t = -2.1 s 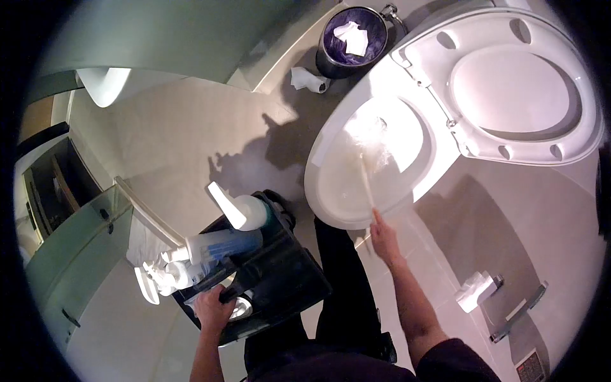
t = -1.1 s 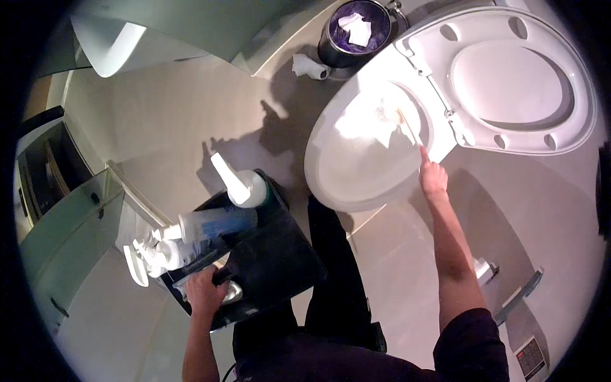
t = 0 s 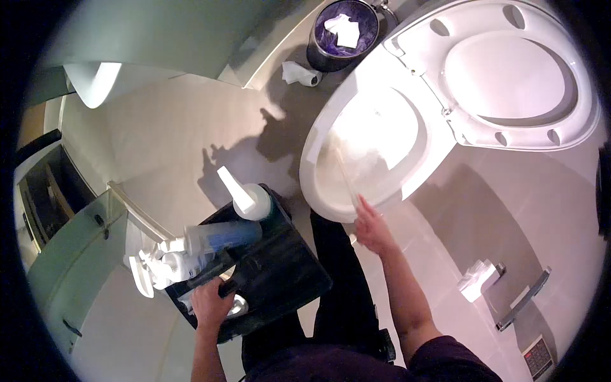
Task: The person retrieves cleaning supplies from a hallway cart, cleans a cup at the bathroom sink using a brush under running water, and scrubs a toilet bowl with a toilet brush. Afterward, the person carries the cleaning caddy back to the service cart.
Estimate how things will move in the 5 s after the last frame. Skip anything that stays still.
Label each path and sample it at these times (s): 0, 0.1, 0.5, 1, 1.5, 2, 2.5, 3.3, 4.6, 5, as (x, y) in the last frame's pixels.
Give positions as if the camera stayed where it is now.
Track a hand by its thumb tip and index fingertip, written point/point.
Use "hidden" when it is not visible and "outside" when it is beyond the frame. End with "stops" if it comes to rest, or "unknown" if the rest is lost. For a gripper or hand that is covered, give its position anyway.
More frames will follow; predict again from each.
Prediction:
white toilet brush: (345, 174) (363, 149) (368, 153) (377, 138) (400, 129) (380, 207) (425, 105) (345, 211) (358, 137) (429, 172)
black cleaning caddy with spray bottles: (248, 267) (250, 267) (250, 267) (249, 270) (242, 273) (236, 285) (235, 286) (240, 284) (231, 270) (228, 273)
left hand: (230, 292)/(221, 285) (231, 293)/(223, 287) (234, 295)/(225, 290) (233, 298)/(224, 292) (231, 300)/(222, 293) (231, 304)/(221, 299) (227, 303)/(218, 297) (227, 300)/(218, 292) (222, 289)/(211, 279) (223, 289)/(212, 281)
right hand: (366, 202)/(361, 194) (379, 170)/(376, 172) (358, 184)/(367, 171) (373, 167)/(378, 154) (412, 172)/(411, 151) (379, 238)/(385, 221) (440, 161)/(442, 137) (361, 250)/(366, 231) (363, 157)/(358, 155) (460, 204)/(455, 195)

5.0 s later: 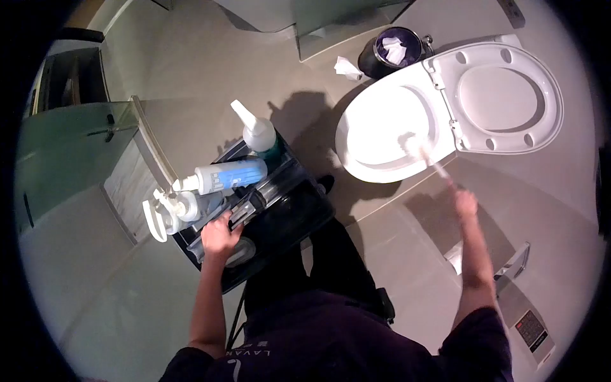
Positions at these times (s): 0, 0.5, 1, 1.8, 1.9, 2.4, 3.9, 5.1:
white toilet brush: (434, 164) (425, 156) (392, 156) (356, 195) (351, 188) (291, 148) (309, 200) (298, 179)
black cleaning caddy with spray bottles: (250, 210) (255, 205) (242, 220) (245, 229) (246, 229) (243, 222) (245, 223) (237, 216)
white toilet paper roll: (455, 257) (455, 257) (455, 257) (455, 257) (455, 257) hidden (475, 259) (445, 257)
left hand: (240, 225)/(230, 216) (242, 227)/(231, 215) (235, 232)/(228, 227) (223, 242)/(218, 237) (224, 242)/(218, 237) (226, 240)/(221, 233) (238, 236)/(229, 231) (233, 232)/(231, 218)
right hand: (456, 194)/(453, 187) (444, 182)/(443, 172) (394, 192)/(398, 179) (355, 204)/(349, 207) (346, 194)/(342, 196) (297, 177)/(300, 163) (470, 254)/(479, 262) (439, 261)/(452, 266)

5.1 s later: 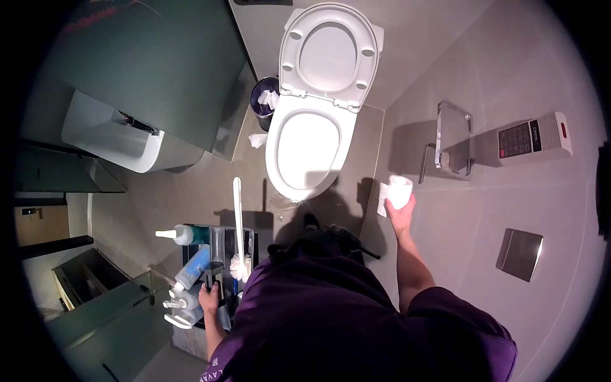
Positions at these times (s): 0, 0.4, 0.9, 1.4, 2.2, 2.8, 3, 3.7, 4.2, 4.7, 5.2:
white toilet brush: (239, 232) (231, 229) (233, 227) (217, 220) (130, 214) (90, 210) (78, 216) (65, 230) (55, 210) (57, 205) (61, 199)
black cleaning caddy with spray bottles: (215, 277) (214, 275) (217, 276) (201, 270) (141, 259) (108, 245) (94, 245) (72, 255) (61, 231) (59, 223) (63, 221)
white toilet paper roll: (398, 192) (415, 195) (416, 155) hidden hidden hidden hidden hidden hidden hidden hidden
left hand: (217, 288)/(213, 281) (215, 285)/(210, 280) (212, 281)/(206, 283) (195, 276)/(192, 279) (118, 260)/(119, 262) (85, 247)/(86, 249) (75, 249)/(75, 251) (62, 256)/(64, 258) (51, 231)/(52, 231) (52, 223)/(52, 222) (56, 219)/(56, 221)
right hand: (389, 200)/(413, 192) (405, 202)/(431, 195) (423, 158)/(436, 157) (302, 171)/(302, 171) (135, 217)/(133, 213) (103, 204)/(104, 203) (87, 208)/(89, 204) (62, 227)/(63, 228) (55, 212)/(56, 210) (62, 204)/(63, 200) (58, 198)/(58, 198)

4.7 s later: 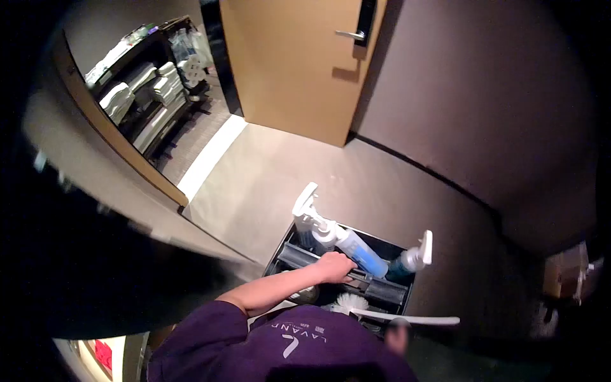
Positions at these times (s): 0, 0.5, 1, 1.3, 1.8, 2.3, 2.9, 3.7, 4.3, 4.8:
white toilet brush: (396, 317) (403, 283) (379, 254) (326, 210) (173, 55) (86, 40) (56, 102) (56, 126) stops
black cleaning caddy with spray bottles: (339, 279) (342, 296) (323, 274) (279, 237) (125, 102) (63, 93) (41, 142) (48, 161) stops
left hand: (349, 280)/(349, 270) (356, 305)/(347, 295) (339, 281)/(330, 273) (279, 227)/(269, 224) (106, 73)/(104, 69) unknown
right hand: (389, 334)/(399, 326) (412, 296)/(410, 288) (395, 276)/(392, 263) (346, 222)/(340, 211) (224, 91)/(217, 90) (165, 68)/(162, 65) (131, 65)/(136, 66) (135, 67)/(139, 67) stops

